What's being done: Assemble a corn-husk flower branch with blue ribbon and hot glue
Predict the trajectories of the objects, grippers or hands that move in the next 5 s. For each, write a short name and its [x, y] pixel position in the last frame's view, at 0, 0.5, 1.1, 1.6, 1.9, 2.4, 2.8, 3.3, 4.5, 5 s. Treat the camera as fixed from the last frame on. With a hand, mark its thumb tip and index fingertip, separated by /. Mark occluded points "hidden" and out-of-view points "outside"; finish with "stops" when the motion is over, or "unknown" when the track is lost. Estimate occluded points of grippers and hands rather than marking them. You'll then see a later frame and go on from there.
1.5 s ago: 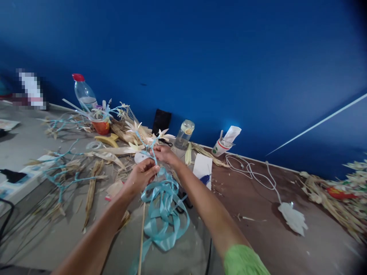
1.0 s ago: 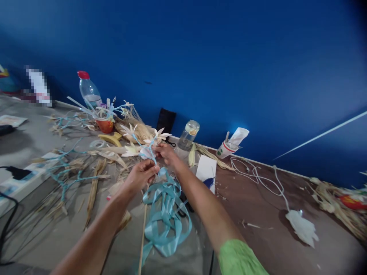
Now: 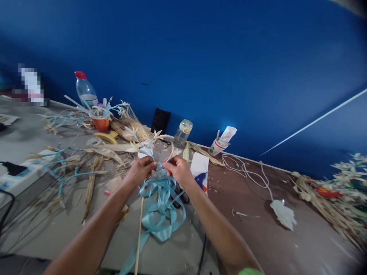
corn-husk flower branch with blue stem: [150, 149] [153, 148] [156, 149] [156, 148] [155, 147] [154, 146] [155, 145] [152, 144] [164, 144] [166, 148]
small single corn-husk flower sprig: [171, 155] [171, 159] [170, 160] [171, 159] [171, 159] [171, 159] [172, 159] [171, 159] hidden [179, 170]
left hand: [160, 163]/[153, 168] [163, 165]/[156, 170] [163, 165]/[156, 168] [163, 169]/[159, 168] [164, 170]/[158, 168] [164, 167]/[158, 166] [162, 167]/[157, 165] [158, 166]/[154, 164] [158, 170]/[158, 170] [165, 178]/[162, 176]
right hand: [164, 163]/[165, 162] [163, 166]/[164, 167] [162, 168]/[163, 169] [164, 167]/[164, 169] [164, 167]/[165, 169] [163, 165]/[166, 166] [165, 175]/[161, 161] [178, 175]/[174, 170] [176, 178]/[176, 179] [181, 159]/[181, 164]

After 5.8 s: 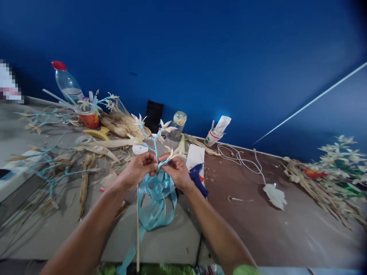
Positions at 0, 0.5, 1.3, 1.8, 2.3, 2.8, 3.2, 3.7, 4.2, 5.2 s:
corn-husk flower branch with blue stem: [154, 140] [153, 138] [155, 142] [154, 140] [146, 140] [147, 140] [145, 143] [138, 148] [129, 149] [168, 144]
small single corn-husk flower sprig: [170, 157] [171, 155] [172, 156] [171, 153] [171, 151] [172, 150] [170, 149] [168, 148] [164, 150] [151, 152]
left hand: [162, 165]/[156, 164] [159, 164]/[156, 164] [162, 166]/[157, 165] [162, 166]/[159, 166] [160, 161]/[155, 161] [161, 161]/[157, 161] [164, 162]/[160, 163] [161, 164]/[163, 163] [162, 170]/[165, 167] [165, 165]/[162, 167]
right hand: [161, 167]/[160, 162] [162, 164]/[162, 165] [164, 164]/[165, 162] [163, 164]/[164, 165] [163, 167]/[160, 169] [163, 166]/[161, 168] [166, 167]/[164, 169] [165, 168]/[166, 172] [165, 173]/[166, 173] [164, 168]/[164, 171]

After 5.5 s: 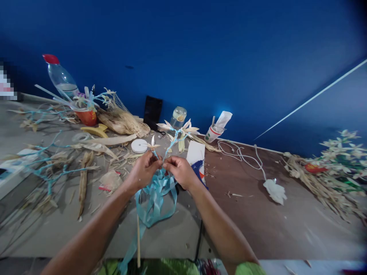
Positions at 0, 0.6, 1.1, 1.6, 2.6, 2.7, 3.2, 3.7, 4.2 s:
corn-husk flower branch with blue stem: [174, 139] [178, 142] [173, 138] [175, 140] [178, 139] [176, 138] [180, 137] [166, 129] [176, 133]
small single corn-husk flower sprig: [153, 147] [154, 146] [152, 144] [153, 147] [155, 149] [154, 148] [153, 146] [136, 138] [143, 140]
left hand: [162, 161]/[161, 161] [162, 161]/[161, 162] [161, 160]/[160, 160] [161, 161]/[161, 162] [164, 163]/[163, 160] [165, 163]/[163, 159] [163, 160]/[160, 158] [153, 151]/[148, 149] [156, 156]/[153, 151]
right hand: [162, 165]/[164, 168] [162, 164]/[165, 165] [160, 167]/[164, 164] [164, 164]/[164, 164] [165, 164]/[167, 166] [165, 164]/[167, 166] [165, 162]/[166, 164] [173, 157]/[171, 162] [178, 153]/[181, 162]

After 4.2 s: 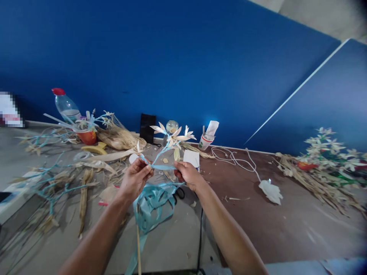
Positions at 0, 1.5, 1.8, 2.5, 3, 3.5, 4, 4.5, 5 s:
blue hot glue gun: hidden [215, 167] [195, 179] [180, 181] [172, 182] [171, 183] [178, 178] [191, 172] [190, 174]
right hand: [173, 162]/[176, 171] [216, 171]/[208, 169] [190, 188]/[182, 184] unknown

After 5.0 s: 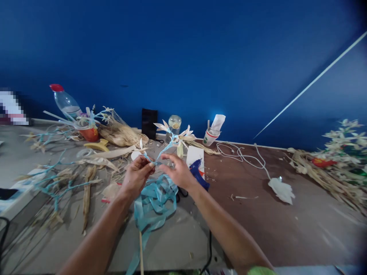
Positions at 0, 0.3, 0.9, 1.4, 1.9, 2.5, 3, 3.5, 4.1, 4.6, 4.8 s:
corn-husk flower branch with blue stem: [171, 143] [169, 141] [163, 138] [165, 134] [164, 132] [143, 141] [129, 149] [135, 147] [135, 146] [144, 145] [142, 145]
small single corn-husk flower sprig: [142, 150] [141, 150] [158, 161] [166, 159] [164, 161] [163, 148] [157, 149] [153, 155] [150, 155] [158, 153] [157, 152]
left hand: [156, 163]/[150, 162] [153, 162]/[151, 161] [152, 166]/[157, 163] [158, 170]/[148, 152] [164, 178]/[157, 154] [155, 163]/[157, 161] [153, 163]/[152, 165] [151, 166]/[152, 166] [152, 163]/[151, 167] [151, 165]/[159, 162] [155, 167]/[157, 164]
right hand: [162, 165]/[161, 158] [155, 163]/[156, 165] [157, 165]/[153, 165] [163, 161]/[162, 160] [168, 162]/[164, 160] [158, 166]/[158, 168] [157, 166]/[155, 169] [153, 173]/[151, 176] [154, 175]/[153, 177] [157, 171]/[153, 175] [156, 171]/[154, 174]

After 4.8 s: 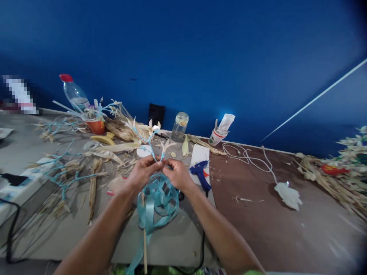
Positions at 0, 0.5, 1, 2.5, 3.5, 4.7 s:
corn-husk flower branch with blue stem: [149, 141] [143, 142] [152, 132] [165, 132] [161, 134] [156, 137]
small single corn-husk flower sprig: [164, 149] [156, 148] [158, 145] [150, 153] [151, 150] [149, 154]
left hand: [162, 163]/[163, 160] [162, 161]/[159, 161] [158, 163]/[159, 160] [156, 158]/[153, 154] [156, 162]/[156, 152] [148, 153]/[149, 154]
right hand: [162, 167]/[159, 170] [162, 167]/[160, 170] [161, 170]/[162, 174] [168, 163]/[168, 161] [162, 165]/[161, 166] [160, 167]/[158, 169]

